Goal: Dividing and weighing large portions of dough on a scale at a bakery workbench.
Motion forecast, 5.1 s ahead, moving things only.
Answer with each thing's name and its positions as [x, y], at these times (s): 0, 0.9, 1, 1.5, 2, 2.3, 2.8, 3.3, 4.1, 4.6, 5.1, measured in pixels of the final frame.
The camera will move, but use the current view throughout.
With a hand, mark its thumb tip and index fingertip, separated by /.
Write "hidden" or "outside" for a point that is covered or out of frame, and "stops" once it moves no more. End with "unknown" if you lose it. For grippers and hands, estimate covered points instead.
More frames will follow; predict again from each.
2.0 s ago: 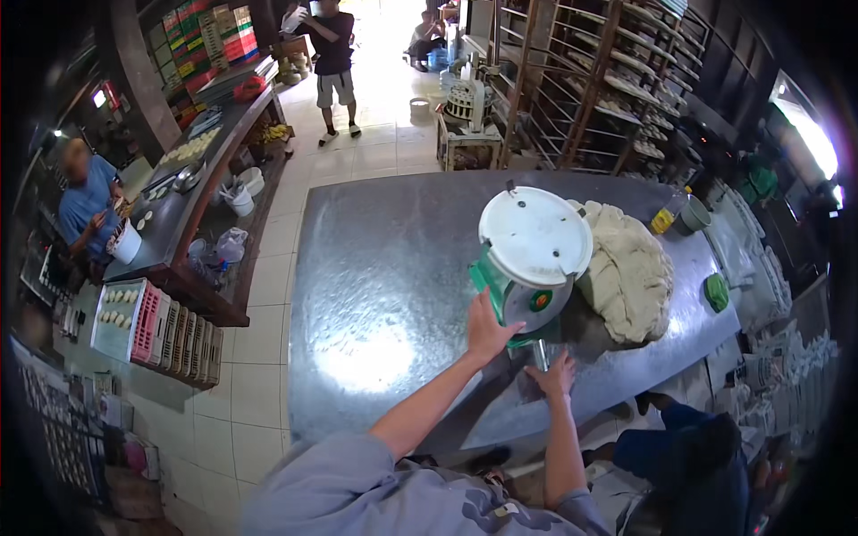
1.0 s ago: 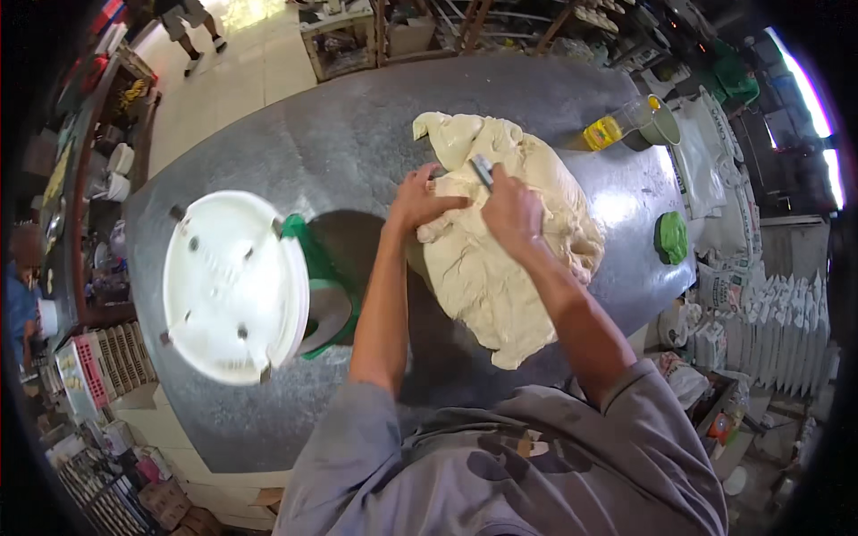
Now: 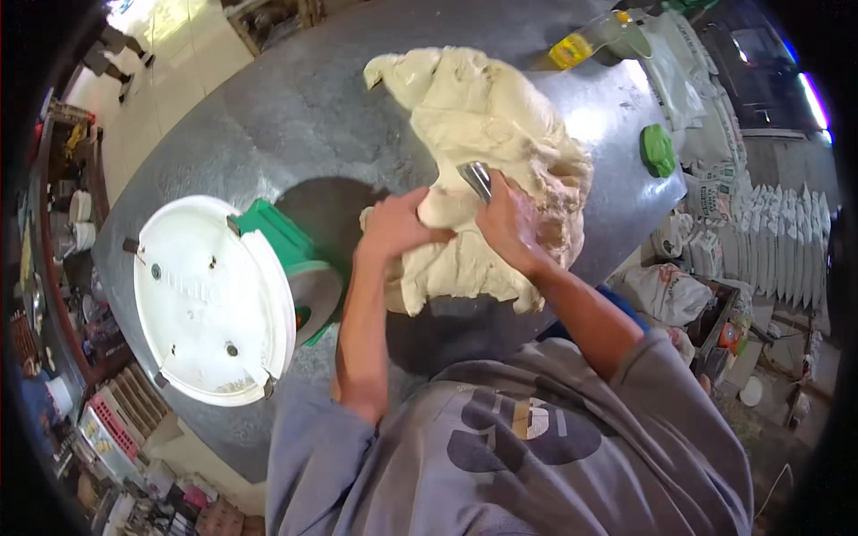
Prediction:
metal dough scraper: [476, 180] [451, 214] [449, 185] [449, 245] [500, 107] [594, 193] [499, 242] [502, 270] [425, 159] [423, 257] [496, 246]
large portion of dough: [436, 261] [411, 290] [410, 282] [418, 300] [246, 108] [157, 71] [208, 119] [140, 174] stops
small piece of dough: hidden hidden hidden hidden hidden hidden hidden hidden [443, 235] [434, 301] [141, 68]
left hand: [443, 242]/[427, 207] [417, 298]/[406, 263] [392, 322]/[375, 286] [405, 365]/[383, 330] [164, 259]/[146, 226] [108, 178]/[92, 116] [175, 152]/[162, 136] [239, 291]/[215, 288] [425, 288]/[404, 275] [439, 307]/[432, 280] [165, 94]/[114, 58]
right hand: [493, 203]/[489, 179] [457, 221]/[458, 205] [457, 198]/[459, 191] [461, 254]/[462, 247] [535, 30]/[501, 19] [616, 173]/[610, 162] [515, 210]/[514, 207] [502, 255]/[513, 238] [451, 158]/[455, 146] [438, 255]/[447, 243] [499, 221]/[506, 216]

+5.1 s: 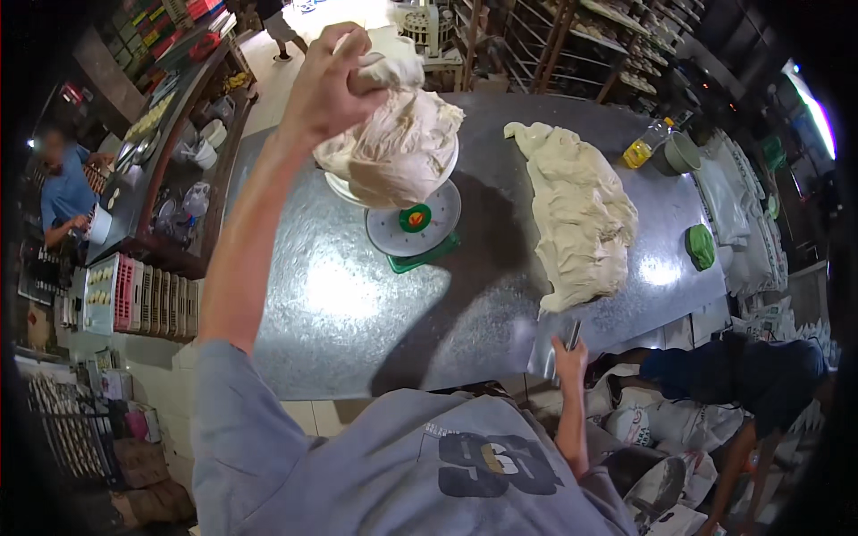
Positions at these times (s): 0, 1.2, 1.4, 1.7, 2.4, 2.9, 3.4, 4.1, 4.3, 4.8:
green dial scale with white platter: [412, 214] [412, 214] [412, 214] [412, 214] [395, 251] [422, 198] stops
metal dough scraper: [555, 348] [552, 341] [525, 327] stops
large portion of dough: [391, 145] [391, 145] [391, 145] [391, 145] [298, 158] [359, 355] [336, 368] [355, 392] [339, 326] [299, 290]
left hand: [379, 94]/[372, 39] [442, 186]/[436, 177] [511, 333]/[510, 334] [299, 180]/[273, 167] [456, 253]/[428, 186] [377, 337]/[346, 305] [323, 307]/[340, 309] [320, 374]/[305, 396] [287, 284]/[265, 270] [326, 237]/[322, 254]
right hand: [555, 340]/[561, 339] [553, 339]/[557, 338] [528, 326]/[540, 317] [486, 271]/[499, 250] [476, 221]/[473, 139] [378, 351]/[405, 316] [365, 255]/[375, 278] [377, 375]/[390, 383] [385, 258]/[399, 213] [353, 233]/[333, 237]

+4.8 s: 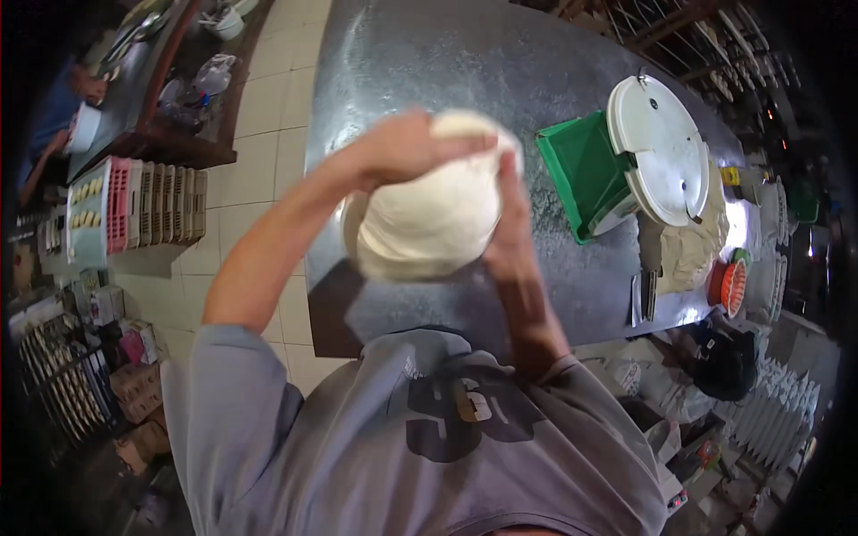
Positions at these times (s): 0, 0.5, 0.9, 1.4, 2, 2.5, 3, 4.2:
large portion of dough: [429, 201] [436, 280] [424, 240] [402, 220] [425, 281] [415, 222] [425, 63] [669, 154]
left hand: [487, 152]/[454, 159] [423, 307]/[410, 311] [413, 177]/[387, 139] [446, 169]/[432, 170] [408, 279]/[392, 297] [330, 233]/[334, 217] [275, 154]/[305, 109] [483, 269]/[476, 242]
right hand: [510, 151]/[468, 141] [470, 306]/[482, 288] [500, 261]/[540, 234] [467, 197]/[450, 197] [462, 290]/[470, 278] [478, 223]/[500, 187] [586, 90]/[512, 44] [552, 267]/[584, 256]

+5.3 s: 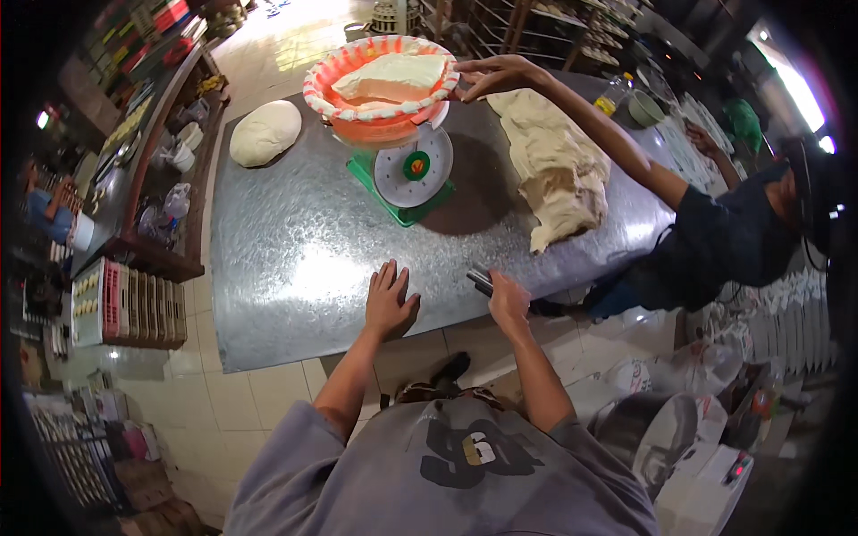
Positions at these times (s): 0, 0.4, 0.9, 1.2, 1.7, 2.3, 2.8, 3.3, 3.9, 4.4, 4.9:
metal dough scraper: [480, 280] [498, 278] [501, 287] [508, 276] [552, 147] [559, 155] [540, 195] [578, 212] [634, 217] [609, 215] hidden
large mass of dough: [558, 163] [558, 163] [558, 163] [558, 163] [551, 214] [579, 182] [552, 174] stops
large portion of dough: hidden hidden hidden hidden hidden [563, 340] [549, 335] [534, 328] [527, 327] [490, 369] [550, 379]
left hand: [412, 295]/[402, 269] [338, 327]/[334, 303] [331, 340]/[328, 313] [325, 334]/[318, 313] [513, 222]/[490, 211] [549, 370]/[530, 359] [529, 353]/[505, 339] [539, 303]/[510, 281] [559, 299]/[537, 275] [460, 412]/[454, 393] [516, 426]/[505, 398]
right hand: [497, 291]/[494, 277] [515, 281]/[510, 266] [518, 293]/[512, 276] [516, 291]/[509, 276] [556, 187]/[547, 177] [510, 247]/[511, 246] [535, 265]/[526, 256] [568, 267]/[562, 262] [602, 275]/[601, 268] [573, 256]/[575, 254] [532, 338]/[529, 330]

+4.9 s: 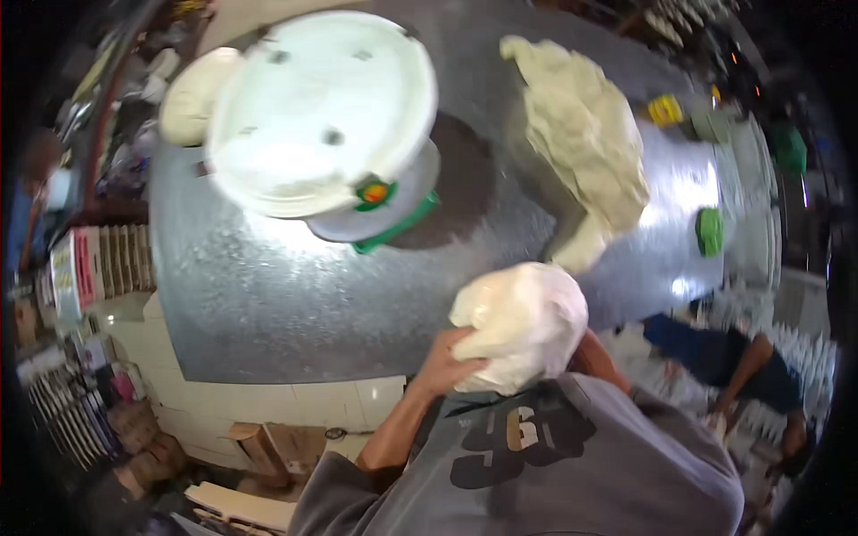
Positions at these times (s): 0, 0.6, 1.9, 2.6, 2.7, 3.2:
metal dough scraper: hidden hidden [570, 272] [539, 219] [532, 232] [451, 280]
large mass of dough: [583, 141] [583, 141] [511, 123] [564, 149] stops
large portion of dough: [517, 327] [381, 52] [317, 69] [317, 69] [317, 69] [356, 67]
left hand: [478, 365]/[473, 335] [246, 62]/[311, 13] [504, 230]/[503, 197] [365, 173]/[348, 131] [309, 160]/[335, 113] [382, 175]/[385, 172]
right hand: [509, 285]/[508, 275] outside [568, 276]/[578, 268] [545, 221]/[547, 210] [533, 233]/[535, 221] [454, 282]/[462, 260]

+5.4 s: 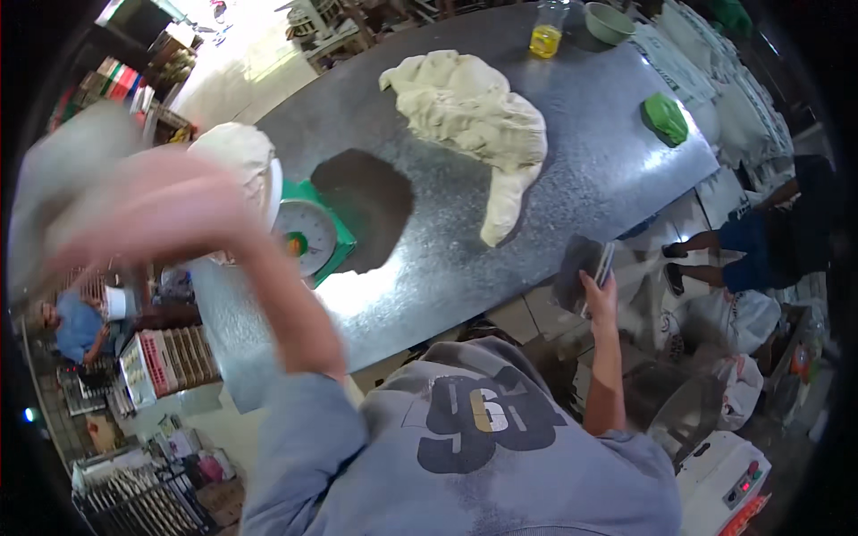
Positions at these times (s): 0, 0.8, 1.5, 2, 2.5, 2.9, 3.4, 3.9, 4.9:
metal dough scraper: [583, 275] [482, 239] [386, 151] [270, 180] [524, 182] [625, 276] [496, 224] [500, 227] [523, 231]
large portion of dough: [235, 167] [235, 167] [261, 151] [268, 131] [253, 176] [253, 176] [253, 176] [253, 176] [326, 115]
small piece of dough: hidden hidden hidden [202, 135] [397, 126] [513, 146] hidden hidden hidden
left hand: [279, 195]/[271, 166] [309, 280]/[328, 287] [297, 158]/[283, 149] [196, 113]/[212, 124] unknown
right hand: [582, 279]/[588, 269] [481, 229]/[484, 225] [390, 167]/[397, 143] [307, 217]/[301, 185] [523, 197]/[529, 179] [621, 268]/[622, 260] [498, 217]/[512, 220] [501, 218]/[515, 221] [421, 32]/[414, 42]

